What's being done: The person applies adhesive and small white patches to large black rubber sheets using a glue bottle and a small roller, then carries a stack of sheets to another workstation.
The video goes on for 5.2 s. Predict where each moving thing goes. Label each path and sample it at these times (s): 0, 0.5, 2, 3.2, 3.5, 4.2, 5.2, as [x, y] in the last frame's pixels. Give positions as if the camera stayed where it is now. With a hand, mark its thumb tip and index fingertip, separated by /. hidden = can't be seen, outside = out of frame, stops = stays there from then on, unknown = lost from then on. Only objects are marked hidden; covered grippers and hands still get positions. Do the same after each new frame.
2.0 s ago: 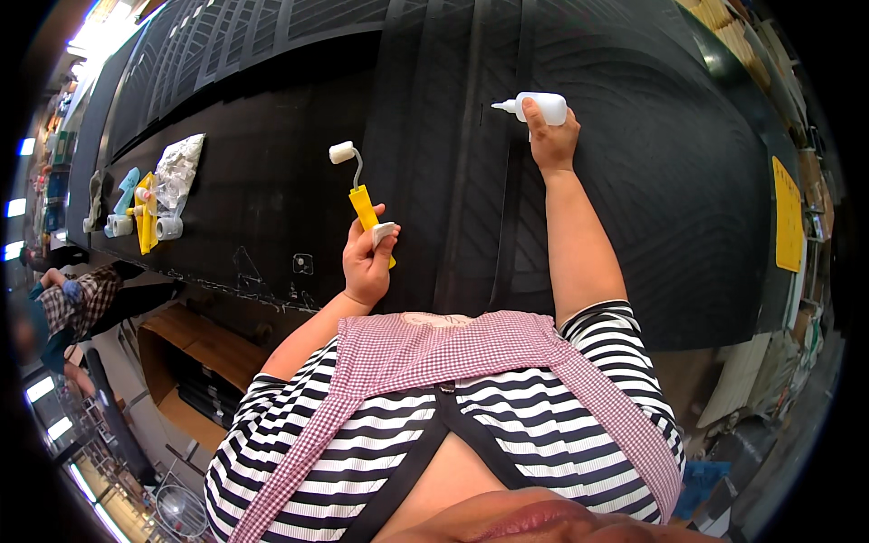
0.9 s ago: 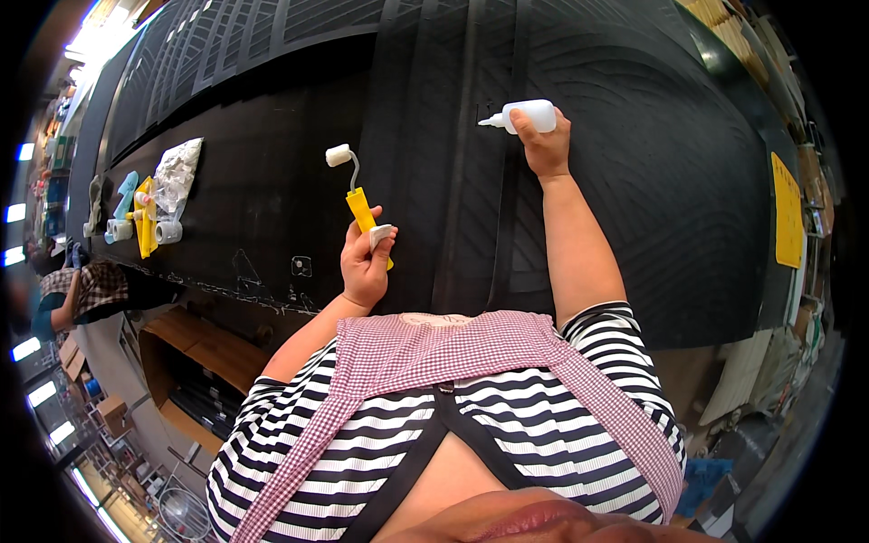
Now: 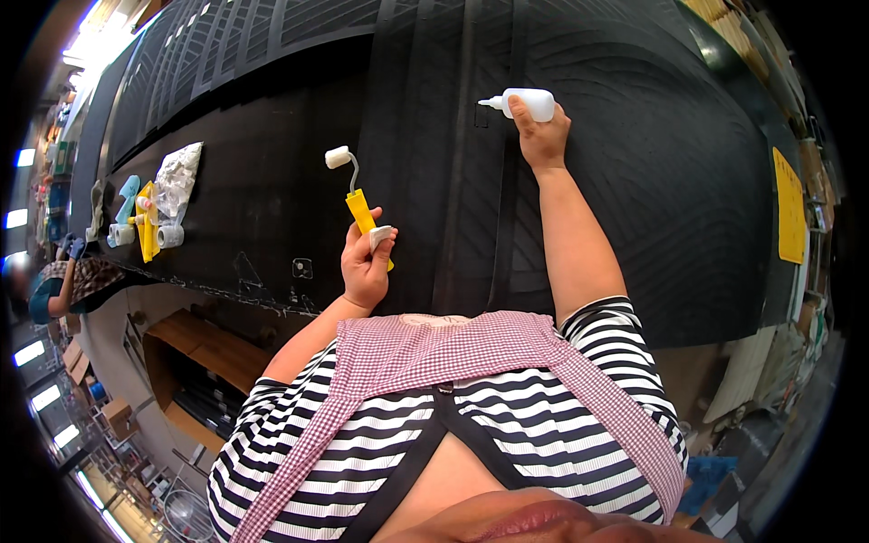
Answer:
white glue bottle: [525, 105] [527, 108] [616, 150] [612, 163] stops
small roller with yellow handle: [358, 206] [358, 206] [334, 195] [322, 274] stops
stack of small white patches: [380, 236] [381, 235] [357, 206] [336, 277] [336, 281] [330, 283] [329, 281]
left hand: [390, 240]/[394, 235] [390, 240]/[394, 235] [357, 214]/[358, 202] [343, 280]/[352, 273] [342, 281]/[349, 272] stops
right hand: [512, 98]/[518, 100] [516, 100]/[520, 104] [619, 145]/[603, 145] [542, 179]/[519, 193] [530, 182]/[512, 193] stops

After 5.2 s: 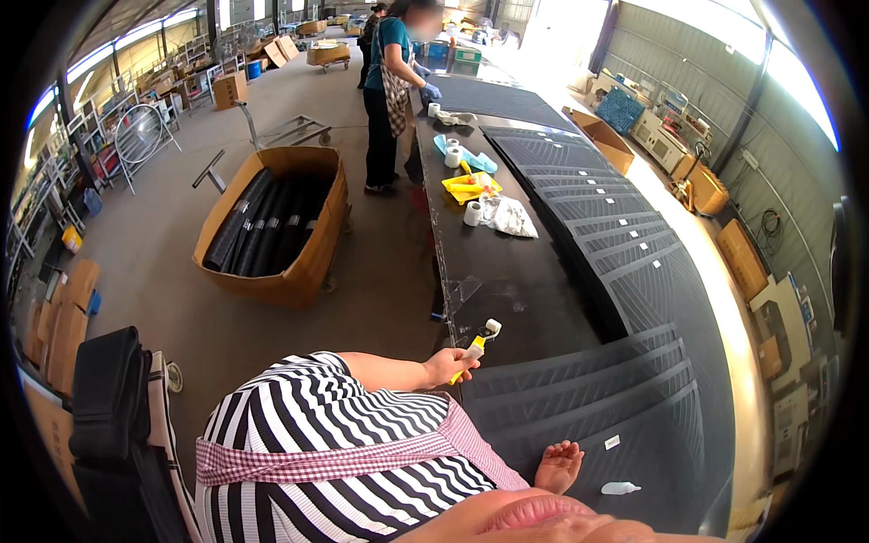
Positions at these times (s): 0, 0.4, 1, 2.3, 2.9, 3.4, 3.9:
right hand: [584, 453]/[575, 446] [583, 453]/[573, 446] [581, 453]/[573, 446] [580, 453]/[571, 446] [581, 452]/[572, 444] [556, 449]/[570, 442] [561, 447]/[570, 442]

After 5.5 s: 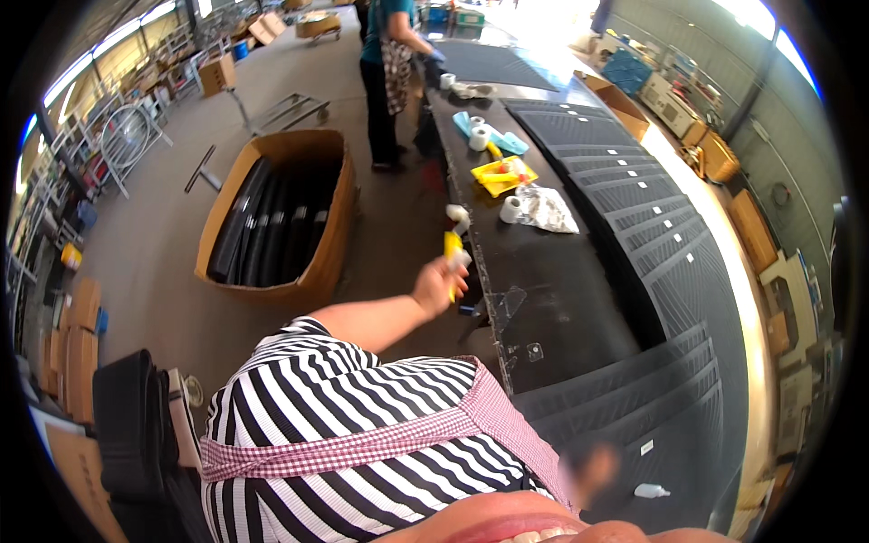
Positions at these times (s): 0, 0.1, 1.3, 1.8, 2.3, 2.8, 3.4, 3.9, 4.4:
small roller with yellow handle: [452, 246] [374, 209] [449, 285] [493, 311] [507, 334] [517, 346] [533, 364] stops
stack of small white patches: [460, 259] [385, 209] [448, 294] [484, 322] [494, 344] [506, 358] [517, 374] stops
left hand: [433, 233]/[434, 237] [392, 215]/[393, 221] [453, 300]/[458, 304] [489, 327]/[493, 336] [496, 351]/[497, 358] [505, 366]/[508, 372] [519, 383]/[522, 384] stops
right hand: [596, 456]/[603, 451] [599, 454]/[604, 450] [629, 476]/[626, 467] [627, 481]/[627, 468] [622, 477]/[623, 466] [624, 479]/[624, 468] [622, 480]/[624, 468] [620, 476]/[622, 468] [544, 423]/[548, 421]

